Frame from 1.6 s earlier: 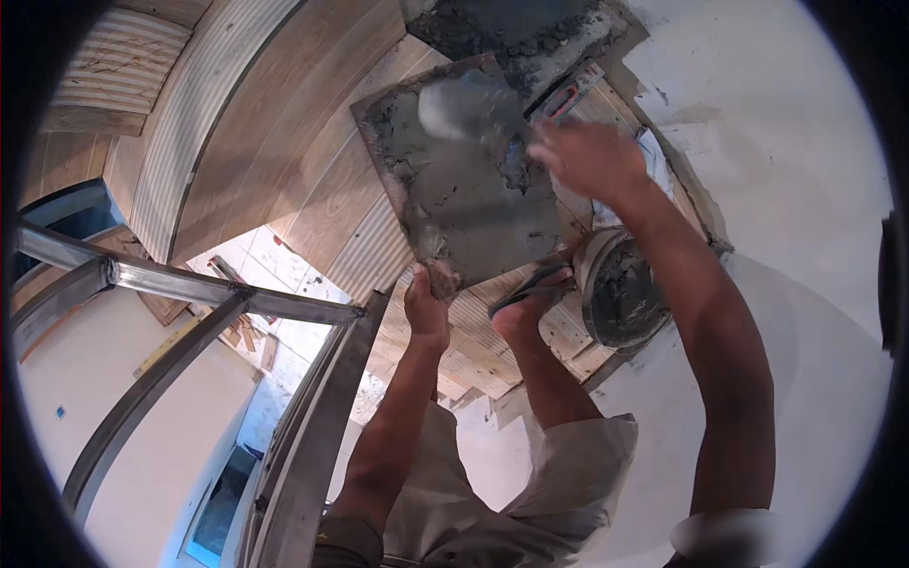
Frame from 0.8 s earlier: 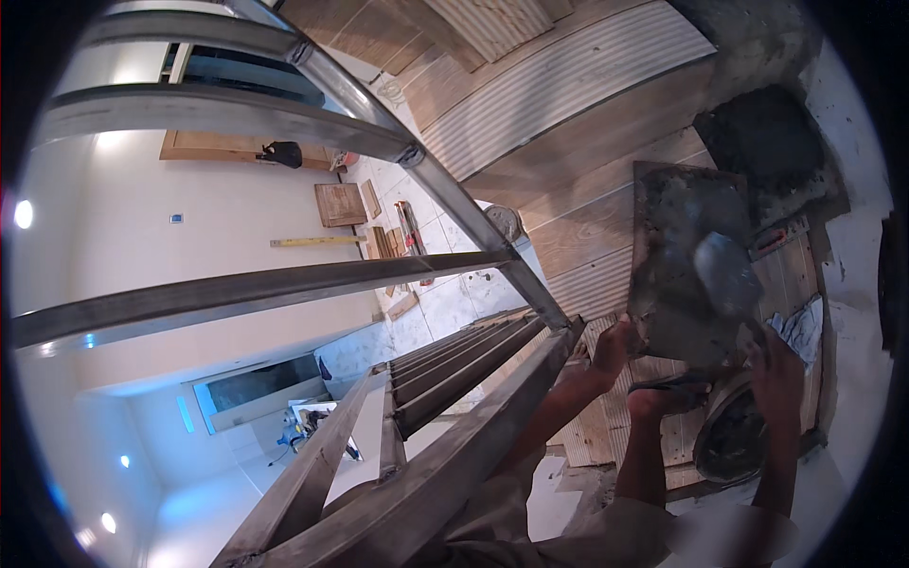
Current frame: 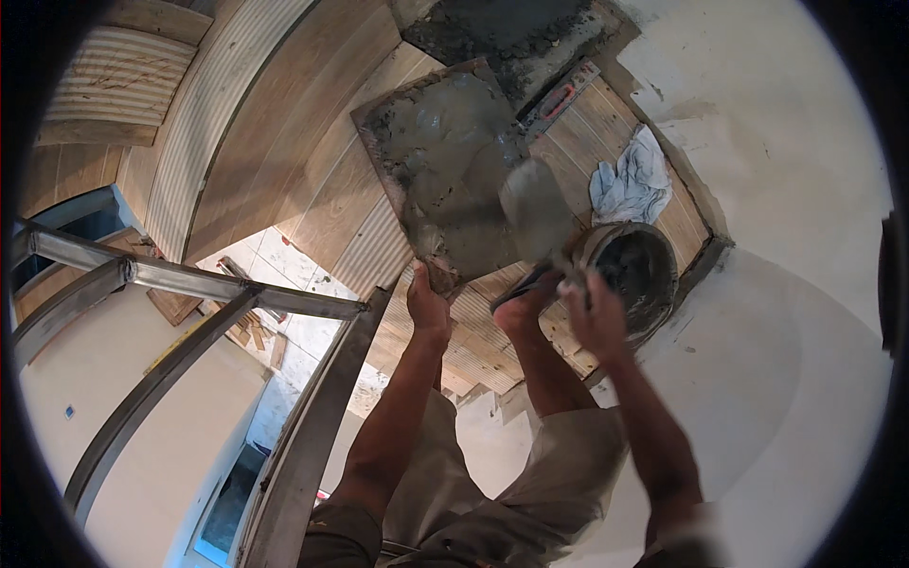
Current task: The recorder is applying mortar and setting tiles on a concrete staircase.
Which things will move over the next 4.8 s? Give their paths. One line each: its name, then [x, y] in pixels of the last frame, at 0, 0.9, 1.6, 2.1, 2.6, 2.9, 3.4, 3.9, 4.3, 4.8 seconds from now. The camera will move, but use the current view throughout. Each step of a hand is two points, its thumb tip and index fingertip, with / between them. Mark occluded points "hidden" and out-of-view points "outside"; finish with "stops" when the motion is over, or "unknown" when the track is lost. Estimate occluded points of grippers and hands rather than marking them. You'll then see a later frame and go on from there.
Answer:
trowel with wooden handle: [554, 247] [517, 343] [572, 288] [628, 325] [528, 297] [503, 263] [481, 245] [420, 217] [449, 151] [508, 214]
left hand: [415, 262]/[435, 252] [406, 257]/[431, 254] [408, 259]/[423, 250] [399, 256]/[417, 239] [399, 249]/[421, 234] [402, 250]/[427, 247] [408, 252]/[436, 266] [435, 268]/[434, 256] [429, 270]/[423, 255] [414, 253]/[441, 265]
right hand: [565, 288]/[575, 273] [514, 371]/[529, 362] [589, 310]/[601, 301] [621, 341]/[626, 345] [547, 326]/[520, 332] [520, 283]/[495, 303] [497, 265]/[483, 291] [413, 220]/[437, 216] [466, 169]/[493, 157] [528, 250]/[552, 234]

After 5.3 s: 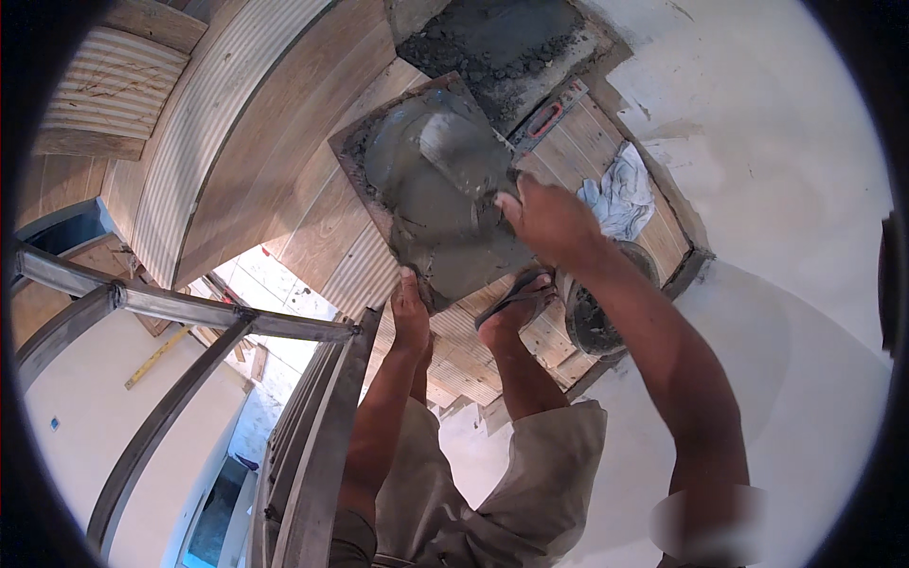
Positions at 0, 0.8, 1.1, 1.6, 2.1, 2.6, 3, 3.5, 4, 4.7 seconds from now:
trowel with wooden handle: [487, 185] [523, 246] [578, 221] [560, 298] [539, 276] [565, 301] [568, 267] [590, 279] [609, 316] [595, 313]
left hand: [403, 273]/[422, 267] [398, 273]/[416, 266] [402, 272]/[419, 263] [393, 273]/[416, 268] [393, 272]/[408, 259] [384, 272]/[401, 255] [387, 269]/[403, 257] [390, 270]/[407, 258] [387, 281]/[407, 280] [394, 78]/[371, 99]
right hand: [504, 201]/[527, 192] [552, 266]/[550, 280] [601, 208]/[607, 243] [580, 309]/[585, 324] [544, 300]/[555, 286] [575, 324]/[584, 318] [583, 274]/[577, 292] [592, 299]/[603, 306] [607, 347]/[617, 341] [401, 318]/[397, 310]

